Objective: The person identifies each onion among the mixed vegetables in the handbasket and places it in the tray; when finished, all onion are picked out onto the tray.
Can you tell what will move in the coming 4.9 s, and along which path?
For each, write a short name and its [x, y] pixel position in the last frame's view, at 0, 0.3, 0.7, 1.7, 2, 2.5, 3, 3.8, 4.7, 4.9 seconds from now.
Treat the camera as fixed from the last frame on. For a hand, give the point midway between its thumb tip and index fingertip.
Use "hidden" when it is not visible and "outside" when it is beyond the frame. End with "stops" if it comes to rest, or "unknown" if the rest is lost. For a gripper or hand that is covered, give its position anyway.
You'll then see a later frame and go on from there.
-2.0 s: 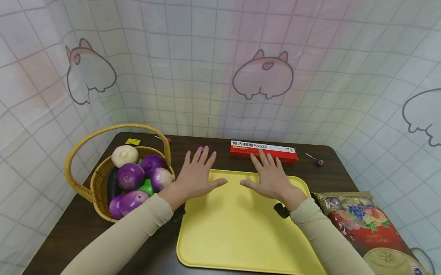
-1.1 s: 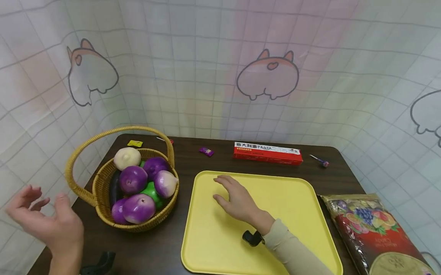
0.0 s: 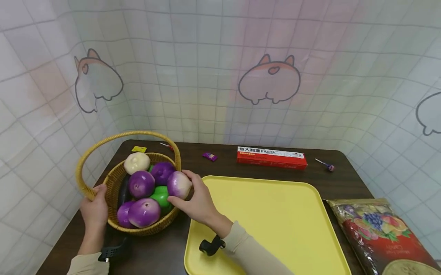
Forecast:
white and purple onion: [179, 185] [209, 189] [213, 193] [205, 190] stops
white and purple onion: [144, 212] [144, 212] [144, 212] [144, 212] [144, 212] [144, 212] [144, 212] [140, 216] [174, 201] [191, 194]
right hand: [177, 182] [204, 186] [212, 189] [207, 187] [209, 184] [200, 183] [167, 194] [142, 216] [175, 196] [189, 190]

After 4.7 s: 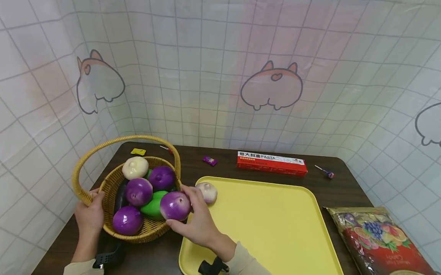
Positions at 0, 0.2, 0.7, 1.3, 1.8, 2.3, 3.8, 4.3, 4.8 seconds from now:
white and purple onion: [175, 206] [192, 198] [224, 185] [238, 185] [232, 193] stops
right hand: [175, 200] [189, 194] [220, 181] [237, 182] [231, 189] [230, 191] [185, 188] [154, 185] [144, 188]

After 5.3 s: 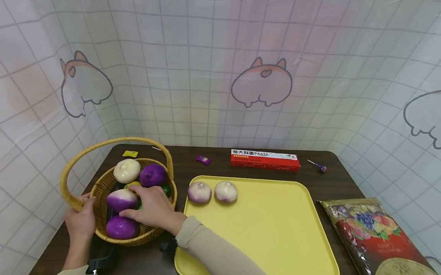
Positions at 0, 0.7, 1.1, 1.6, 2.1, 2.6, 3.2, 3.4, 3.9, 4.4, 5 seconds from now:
white and purple onion: [123, 200] [111, 204] [110, 204] [117, 194] [152, 198] [201, 196] [242, 189] [250, 188] [256, 191] [256, 194] [253, 194]
right hand: [128, 197] [117, 198] [115, 200] [124, 191] [159, 196] [197, 196] [237, 188] [245, 184] [255, 183] [253, 189] [252, 189]

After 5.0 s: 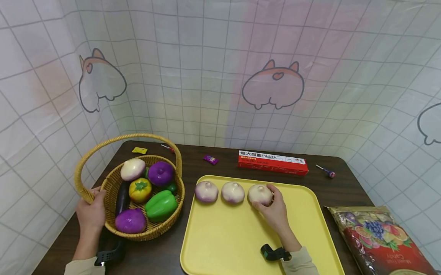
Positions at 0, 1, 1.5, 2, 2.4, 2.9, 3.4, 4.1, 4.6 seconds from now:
purple onion: [161, 173] [161, 173] [161, 173] [161, 173] [161, 173] [159, 173] [155, 173] [148, 183] [154, 186]
right hand: [259, 191] [270, 186] [224, 191] [182, 189] [160, 185] [156, 176] [154, 173] [150, 180] [154, 183]

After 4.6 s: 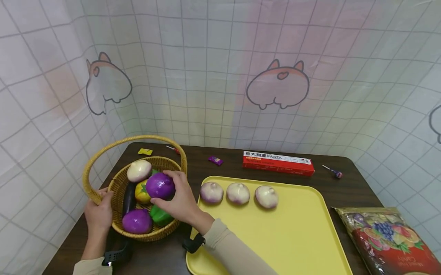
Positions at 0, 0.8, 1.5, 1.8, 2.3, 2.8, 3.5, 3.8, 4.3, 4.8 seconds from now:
purple onion: [160, 186] [202, 212] [221, 217] [217, 218] [213, 216] [209, 218] stops
right hand: [159, 184] [200, 209] [220, 214] [219, 217] [220, 214] [224, 209] [165, 220] [145, 218] [139, 209] [135, 209]

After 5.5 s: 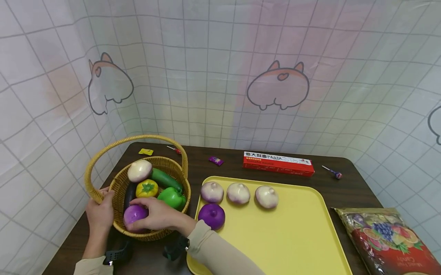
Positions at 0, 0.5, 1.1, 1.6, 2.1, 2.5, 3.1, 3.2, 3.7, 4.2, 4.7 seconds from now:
purple onion: [136, 217] [136, 211] [151, 214] [181, 216] [216, 217] [239, 216] [247, 219] [246, 220] [244, 220] [240, 220] [240, 220]
right hand: [134, 212] [135, 207] [148, 210] [174, 211] [208, 215] [232, 212] [241, 214] [240, 215] stops

